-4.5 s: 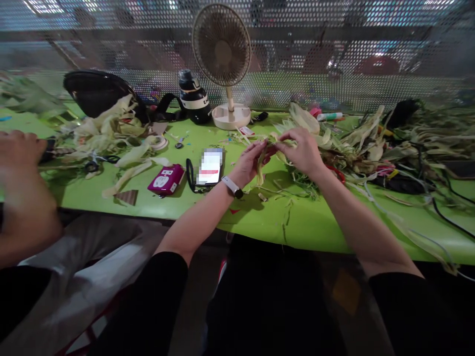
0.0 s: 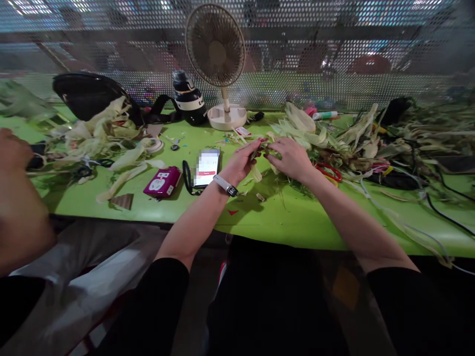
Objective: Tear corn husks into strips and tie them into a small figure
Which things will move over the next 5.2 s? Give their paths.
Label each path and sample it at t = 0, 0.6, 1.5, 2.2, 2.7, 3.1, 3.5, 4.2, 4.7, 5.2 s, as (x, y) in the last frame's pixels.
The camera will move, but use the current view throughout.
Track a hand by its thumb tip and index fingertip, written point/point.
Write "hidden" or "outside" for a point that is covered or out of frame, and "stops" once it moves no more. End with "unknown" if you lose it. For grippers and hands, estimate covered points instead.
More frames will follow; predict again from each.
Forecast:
pale green corn husk figure: (260, 153) (264, 146) (275, 160) (276, 160) (276, 144) (272, 154) (271, 154) (266, 149) (268, 150) (273, 153)
left hand: (262, 140)/(263, 140) (266, 142)/(262, 140) (283, 161)/(280, 158) (276, 159)/(276, 159) (282, 163)/(279, 165) (265, 136)/(270, 147) (268, 144)/(267, 150) (260, 142)/(263, 141) (262, 146)/(263, 144) (270, 144)/(271, 146)
right hand: (266, 154)/(265, 152) (263, 150)/(264, 156) (263, 144)/(271, 156) (262, 139)/(270, 145) (268, 130)/(271, 136) (274, 147)/(275, 146) (272, 155)/(274, 152) (268, 149)/(275, 148) (276, 147)/(274, 143) (273, 144)/(274, 141)

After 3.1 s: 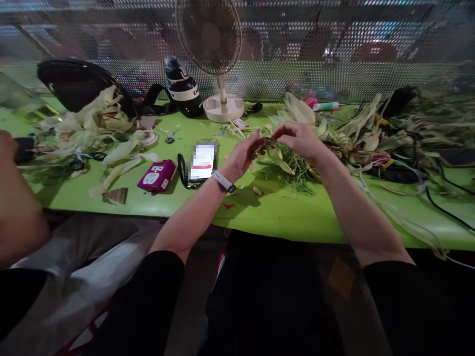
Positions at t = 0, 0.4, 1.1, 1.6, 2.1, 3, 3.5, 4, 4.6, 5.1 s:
pale green corn husk figure: (270, 147) (269, 147) (264, 142) (265, 144) (270, 146) (269, 146) (263, 142) (263, 146) (271, 153) (274, 160)
left hand: (262, 128)/(268, 139) (266, 137)/(265, 143) (258, 135)/(261, 134) (260, 139)/(261, 137) (267, 136)/(269, 139) (264, 136)/(262, 144) (261, 130)/(263, 136) (264, 131)/(262, 139) (271, 141)/(270, 145) (277, 150)/(271, 156)
right hand: (272, 140)/(273, 139) (270, 148)/(272, 145) (266, 141)/(273, 141) (274, 140)/(272, 136) (271, 136)/(272, 133) (271, 132)/(272, 132) (265, 137)/(275, 143) (267, 138)/(273, 145) (269, 123)/(276, 149) (267, 129)/(280, 138)

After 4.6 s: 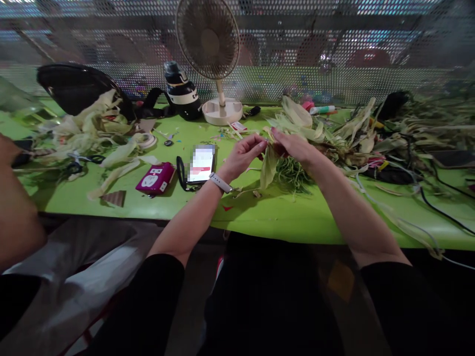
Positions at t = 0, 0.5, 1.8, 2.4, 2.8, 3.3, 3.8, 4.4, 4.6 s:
pale green corn husk figure: (269, 155) (272, 162) (266, 149) (267, 145) (265, 141) (268, 145) (266, 145) (266, 143) (267, 140)
left hand: (269, 144)/(267, 148) (275, 153)/(269, 158) (266, 141)/(264, 143) (267, 146)/(267, 144) (265, 144)/(262, 145) (269, 146)/(265, 150) (261, 143)/(266, 146) (265, 147)/(264, 155) (261, 141)/(263, 146)
right hand: (267, 126)/(273, 151) (264, 132)/(278, 140) (268, 142)/(269, 140) (269, 147)/(267, 139) (272, 145)/(269, 141) (269, 152)/(264, 141) (263, 145)/(260, 139) (268, 143)/(263, 141) (269, 142)/(262, 135)

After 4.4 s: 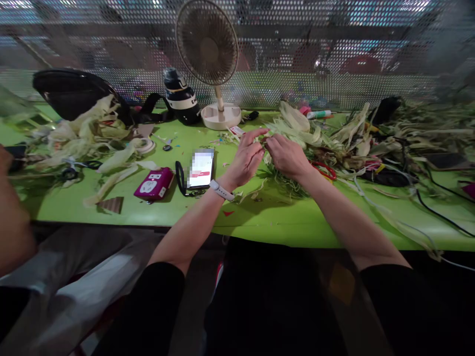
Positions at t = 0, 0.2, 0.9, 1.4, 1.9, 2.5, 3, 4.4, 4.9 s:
pale green corn husk figure: (266, 147) (267, 145) (262, 147) (264, 150) (269, 152) (272, 160) (269, 168) (256, 156) (253, 163)
left hand: (264, 152)/(264, 160) (261, 146)/(263, 151) (262, 141)/(253, 152) (263, 144)/(258, 149) (268, 153)/(266, 149) (263, 155)/(264, 152) (267, 167)/(268, 164) (255, 140)/(252, 139) (261, 154)/(257, 155)
right hand: (267, 147)/(263, 145) (268, 146)/(261, 139) (264, 149)/(260, 133) (263, 147)/(263, 139) (269, 143)/(267, 144) (281, 133)/(278, 143) (272, 137)/(275, 140) (274, 132)/(279, 136) (268, 148)/(273, 149)

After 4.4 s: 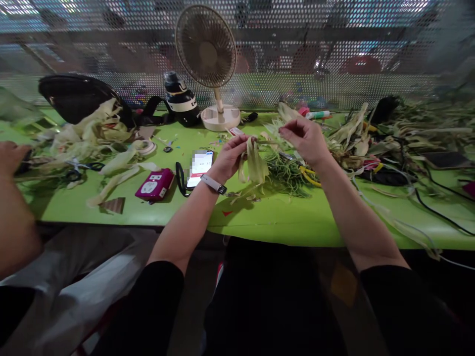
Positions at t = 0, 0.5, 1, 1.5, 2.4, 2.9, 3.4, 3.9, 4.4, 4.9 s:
pale green corn husk figure: (255, 156) (251, 163) (262, 155) (260, 153) (261, 147) (257, 149) (255, 147) (258, 150) (257, 153) (251, 146)
left hand: (253, 140)/(250, 140) (259, 154)/(256, 155) (256, 145)/(257, 138) (258, 146)/(254, 142) (258, 143)/(257, 139) (253, 141)/(252, 134) (255, 148)/(255, 145) (254, 151)/(257, 146) (254, 147)/(257, 143) (248, 138)/(249, 134)
right hand: (271, 132)/(277, 136) (266, 149)/(271, 150) (273, 128)/(275, 135) (262, 140)/(271, 146) (264, 139)/(268, 141) (245, 157)/(250, 161) (257, 162)/(256, 160) (260, 151)/(260, 151) (256, 149)/(261, 150) (248, 161)/(256, 167)

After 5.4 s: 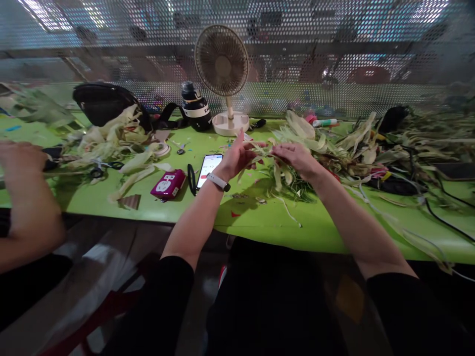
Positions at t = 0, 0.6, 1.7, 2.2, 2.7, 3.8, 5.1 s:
left hand: (247, 128)/(266, 144) (269, 151)/(270, 146) (264, 153)/(265, 147) (263, 155)/(265, 146) (264, 151)/(264, 149) (272, 162)/(265, 156) (265, 154)/(257, 154)
right hand: (269, 148)/(270, 158) (277, 142)/(279, 145) (264, 156)/(267, 158) (266, 154)/(270, 152) (261, 158)/(268, 157) (267, 151)/(273, 157) (267, 159)/(268, 162)

